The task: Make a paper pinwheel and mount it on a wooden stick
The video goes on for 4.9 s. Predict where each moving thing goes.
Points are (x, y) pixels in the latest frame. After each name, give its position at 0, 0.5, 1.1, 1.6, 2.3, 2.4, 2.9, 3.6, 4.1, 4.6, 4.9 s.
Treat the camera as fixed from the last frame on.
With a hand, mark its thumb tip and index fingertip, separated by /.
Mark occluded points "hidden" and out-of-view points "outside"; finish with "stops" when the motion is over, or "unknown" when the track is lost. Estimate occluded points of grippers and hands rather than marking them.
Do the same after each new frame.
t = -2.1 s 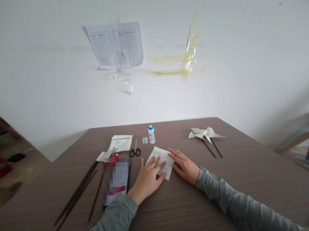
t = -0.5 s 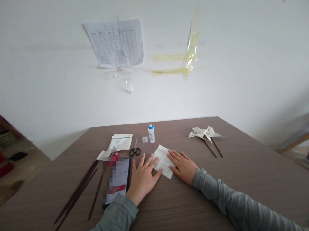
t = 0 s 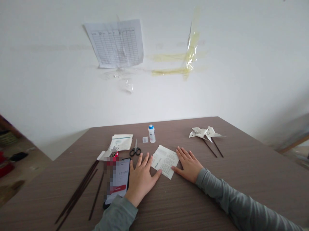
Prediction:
left hand: (157, 170)/(154, 157) (155, 170)/(158, 159) (154, 170)/(157, 162) (154, 167)/(155, 165) (150, 164)/(156, 158) (150, 164)/(157, 159) (151, 165)/(157, 164) (151, 163)/(156, 162) stops
right hand: (170, 167)/(172, 151) (173, 169)/(166, 157) (173, 168)/(169, 162) (173, 161)/(173, 165) (176, 158)/(175, 161) (175, 159)/(174, 161) (177, 159)/(172, 159) (175, 159)/(171, 159) (176, 159)/(171, 157) (174, 160)/(170, 159) (174, 160)/(169, 158)

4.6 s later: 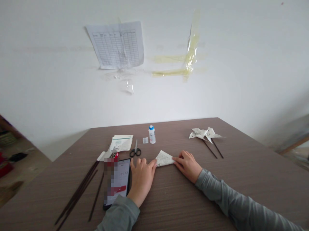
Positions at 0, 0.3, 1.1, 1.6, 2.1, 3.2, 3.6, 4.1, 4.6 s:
left hand: (151, 164)/(156, 162) (151, 164)/(156, 162) (151, 164)/(156, 162) (152, 164)/(156, 161) (152, 164)/(158, 158) (158, 165)/(163, 163) stops
right hand: (175, 161)/(170, 160) (175, 161)/(169, 159) (175, 162)/(168, 159) (174, 162)/(168, 159) (173, 162)/(168, 160) (170, 160)/(171, 161) (167, 163)/(170, 161) stops

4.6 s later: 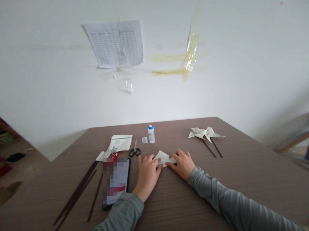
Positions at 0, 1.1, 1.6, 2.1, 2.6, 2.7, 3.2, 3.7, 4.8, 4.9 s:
left hand: (157, 164)/(161, 161) (158, 164)/(163, 162) (160, 165)/(163, 162) (159, 165)/(162, 161) (159, 165)/(162, 162) (159, 165)/(162, 161) (159, 165)/(163, 162) (161, 165)/(162, 163) (149, 168)/(155, 160) (147, 169)/(155, 161)
right hand: (167, 162)/(168, 158) (167, 162)/(168, 160) (166, 164)/(169, 159) (175, 163)/(172, 152) (183, 163)/(175, 150) (184, 163)/(175, 151) (179, 157)/(173, 154) (166, 164)/(166, 157) (168, 164)/(163, 157) (167, 164)/(163, 157)

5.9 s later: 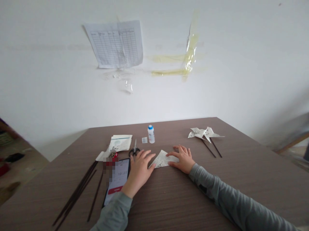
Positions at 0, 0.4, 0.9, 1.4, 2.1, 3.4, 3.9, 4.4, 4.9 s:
left hand: (150, 163)/(155, 155) (157, 165)/(160, 158) (158, 165)/(159, 157) (157, 166)/(159, 157) (157, 166)/(159, 158) (157, 166)/(158, 152) (147, 166)/(151, 153) (148, 163)/(152, 150) (159, 165)/(161, 157)
right hand: (169, 163)/(165, 156) (166, 165)/(165, 157) (166, 166)/(165, 155) (178, 164)/(172, 152) (187, 164)/(174, 152) (167, 165)/(166, 154) (167, 165)/(166, 154) (167, 166)/(166, 153) (165, 166)/(164, 153)

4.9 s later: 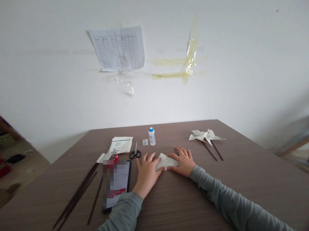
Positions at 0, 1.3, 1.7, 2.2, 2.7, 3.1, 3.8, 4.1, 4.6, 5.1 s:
left hand: (160, 168)/(162, 160) (160, 168)/(161, 159) (161, 168)/(161, 159) (161, 169)/(162, 159) (152, 170)/(156, 159) (146, 172)/(151, 161) (144, 172)/(151, 161) (145, 171)/(153, 165) (144, 169)/(151, 161) (148, 168)/(153, 166)
right hand: (166, 169)/(166, 156) (183, 166)/(173, 154) (168, 169)/(164, 158) (167, 169)/(164, 158) (174, 168)/(169, 157) (181, 167)/(173, 157) (183, 167)/(173, 158) (184, 166)/(172, 162) (177, 165)/(173, 157) (177, 163)/(174, 161)

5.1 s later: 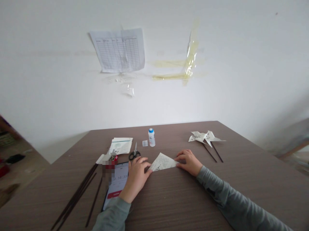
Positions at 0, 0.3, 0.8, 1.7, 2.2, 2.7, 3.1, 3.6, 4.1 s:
square sheet of printed paper: (163, 162) (163, 162) (162, 161) (162, 163) (165, 172) (165, 171) (165, 172) (165, 171) (167, 167)
left hand: (148, 170)/(152, 168) (148, 170)/(152, 168) (147, 170)/(151, 167) (148, 162)/(151, 168) (151, 176)/(153, 169) (157, 173)/(160, 166) (160, 175)/(162, 163) (160, 175)/(156, 162) (155, 169)/(155, 155)
right hand: (176, 165)/(173, 163) (177, 165)/(173, 163) (177, 165)/(174, 164) (174, 161)/(176, 168) (176, 169)/(172, 167) (167, 169)/(159, 165) (167, 172)/(158, 163) (171, 169)/(169, 157) (178, 173)/(164, 165)

